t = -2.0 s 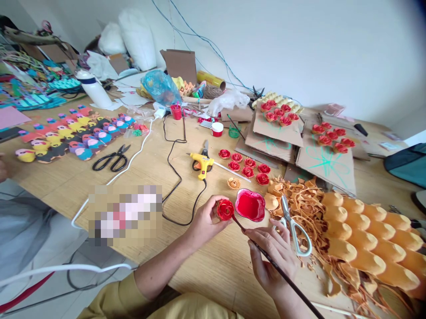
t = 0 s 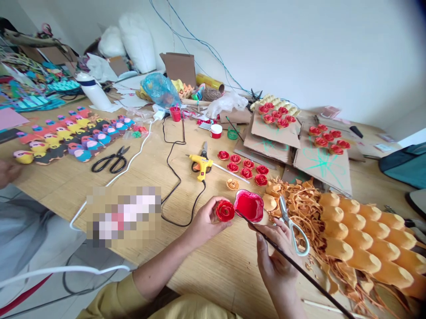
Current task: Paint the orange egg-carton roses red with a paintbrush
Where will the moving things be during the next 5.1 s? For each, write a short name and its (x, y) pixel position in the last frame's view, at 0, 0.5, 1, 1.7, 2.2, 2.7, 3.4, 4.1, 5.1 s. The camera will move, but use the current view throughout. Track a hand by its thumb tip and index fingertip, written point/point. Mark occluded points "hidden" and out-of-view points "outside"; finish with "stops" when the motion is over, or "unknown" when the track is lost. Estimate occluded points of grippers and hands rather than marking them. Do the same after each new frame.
long dark paintbrush: (294, 265) (296, 265) (301, 265) (309, 264) (325, 256) (328, 249) (324, 250) (308, 246) (296, 250)
red-painted egg-carton rose: (225, 211) (225, 211) (225, 210) (223, 208) (214, 195) (221, 183) (218, 178) (228, 186) (237, 198)
left hand: (235, 223)/(228, 205) (235, 223)/(231, 204) (234, 223)/(232, 204) (234, 221)/(230, 201) (225, 203)/(215, 189) (232, 189)/(222, 175) (226, 184)/(216, 169) (233, 194)/(230, 175) (238, 206)/(240, 189)
right hand: (258, 235)/(253, 230) (260, 235)/(255, 231) (263, 238)/(258, 234) (263, 237)/(256, 236) (283, 232)/(279, 225) (308, 235)/(307, 227) (299, 226)/(293, 216) (283, 229)/(280, 223) (271, 231)/(265, 224)

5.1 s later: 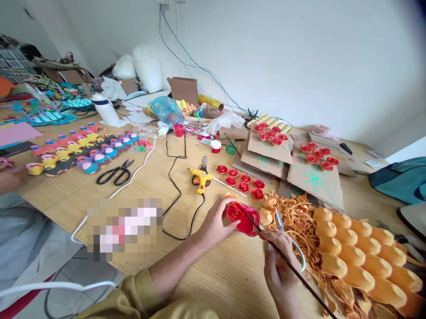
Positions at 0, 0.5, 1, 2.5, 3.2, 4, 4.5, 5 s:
long dark paintbrush: (290, 264) (287, 264) (283, 265) (316, 265) (291, 243) (324, 262) (305, 261) (308, 268)
red-painted egg-carton rose: (234, 212) (234, 212) (235, 212) (229, 203) (233, 204) (233, 204) (235, 208) (236, 208)
left hand: (236, 220)/(237, 202) (236, 220)/(238, 203) (236, 221)/(237, 202) (225, 207)/(232, 204) (237, 217)/(233, 199) (229, 209)/(235, 204) (231, 212)/(237, 207) (232, 213)/(238, 209)
right hand: (266, 245)/(260, 237) (266, 246)/(259, 238) (267, 247)/(259, 241) (284, 247)/(279, 240) (267, 237)/(263, 239) (291, 244)/(284, 238) (278, 246)/(273, 238) (277, 248)/(271, 241)

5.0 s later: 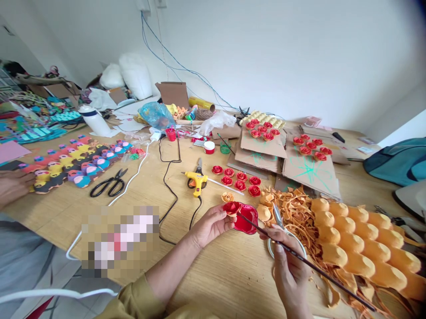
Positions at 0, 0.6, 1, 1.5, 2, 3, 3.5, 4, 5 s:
long dark paintbrush: (306, 261) (310, 259) (318, 258) (304, 261) (298, 261) (311, 260) (332, 265) (315, 259) (262, 238)
red-painted egg-carton rose: (232, 208) (232, 210) (232, 209) (236, 214) (238, 217) (213, 191) (235, 187) (243, 189) (249, 192)
left hand: (227, 213)/(234, 208) (230, 219)/(234, 207) (232, 221)/(234, 203) (241, 226)/(238, 207) (240, 227)/(241, 208) (218, 198)/(212, 186) (235, 196)/(236, 182) (246, 197)/(245, 186) (252, 201)/(251, 191)
right hand: (275, 244)/(269, 238) (278, 241)/(274, 235) (282, 240)/(279, 233) (276, 242)/(270, 237) (272, 244)/(266, 237) (284, 242)/(279, 235) (297, 240)/(294, 232) (294, 234)/(285, 225) (248, 233)/(255, 223)

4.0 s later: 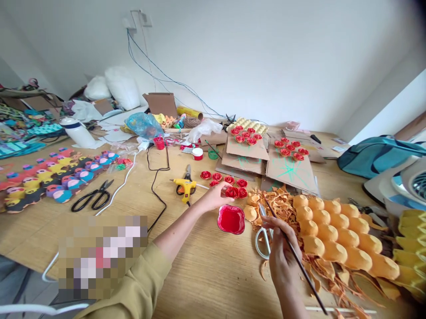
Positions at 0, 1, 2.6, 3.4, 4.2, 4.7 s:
long dark paintbrush: (294, 251) (249, 238) (259, 241) (265, 241) (277, 263) (269, 261)
red-painted egg-carton rose: (230, 192) (237, 195) (211, 164) (210, 167) stops
left hand: (233, 200)/(233, 189) (240, 203)/(238, 193) (214, 166)/(211, 163) (212, 164)/(210, 161) (211, 202)/(215, 193) (216, 207)/(217, 195)
right hand: (275, 230)/(268, 223) (236, 234)/(241, 224) (250, 235)/(247, 234) (258, 235)/(253, 232) (258, 239)/(252, 233) (253, 240)/(248, 237)

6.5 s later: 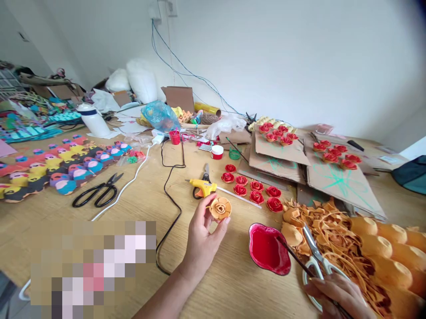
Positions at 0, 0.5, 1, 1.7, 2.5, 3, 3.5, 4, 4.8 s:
long dark paintbrush: hidden (416, 307) (344, 266) (342, 260) (401, 296) (370, 282) (356, 291) (369, 314) outside
orange egg-carton rose: (220, 208) (233, 219) (237, 222) (241, 230) (244, 237) (245, 242) (247, 243) (250, 250) (257, 263)
left hand: (227, 218)/(218, 198) (238, 229)/(231, 207) (241, 234)/(234, 210) (242, 241)/(237, 219) (245, 246)/(243, 223) (250, 252)/(245, 228) (254, 256)/(247, 230) (258, 263)/(254, 233) (262, 275)/(265, 247)

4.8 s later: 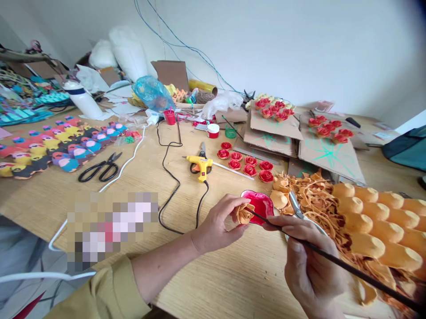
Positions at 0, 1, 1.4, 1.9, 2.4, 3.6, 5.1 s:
long dark paintbrush: (334, 260) (319, 266) (335, 264) (339, 263) (341, 256) (314, 263) (309, 219)
orange egg-carton rose: (243, 214) (243, 212) (243, 212) (244, 215) (244, 215) (240, 208) (232, 201)
left hand: (248, 225)/(251, 204) (247, 224)/(250, 202) (247, 224)/(250, 202) (249, 226)/(252, 205) (250, 228)/(251, 205) (249, 221)/(244, 200) (240, 211)/(235, 192)
right hand: (289, 239)/(282, 236) (283, 248)/(272, 242) (293, 244)/(284, 242) (286, 241)/(280, 237) (289, 235)/(284, 233) (293, 256)/(282, 250) (276, 220)/(269, 220)

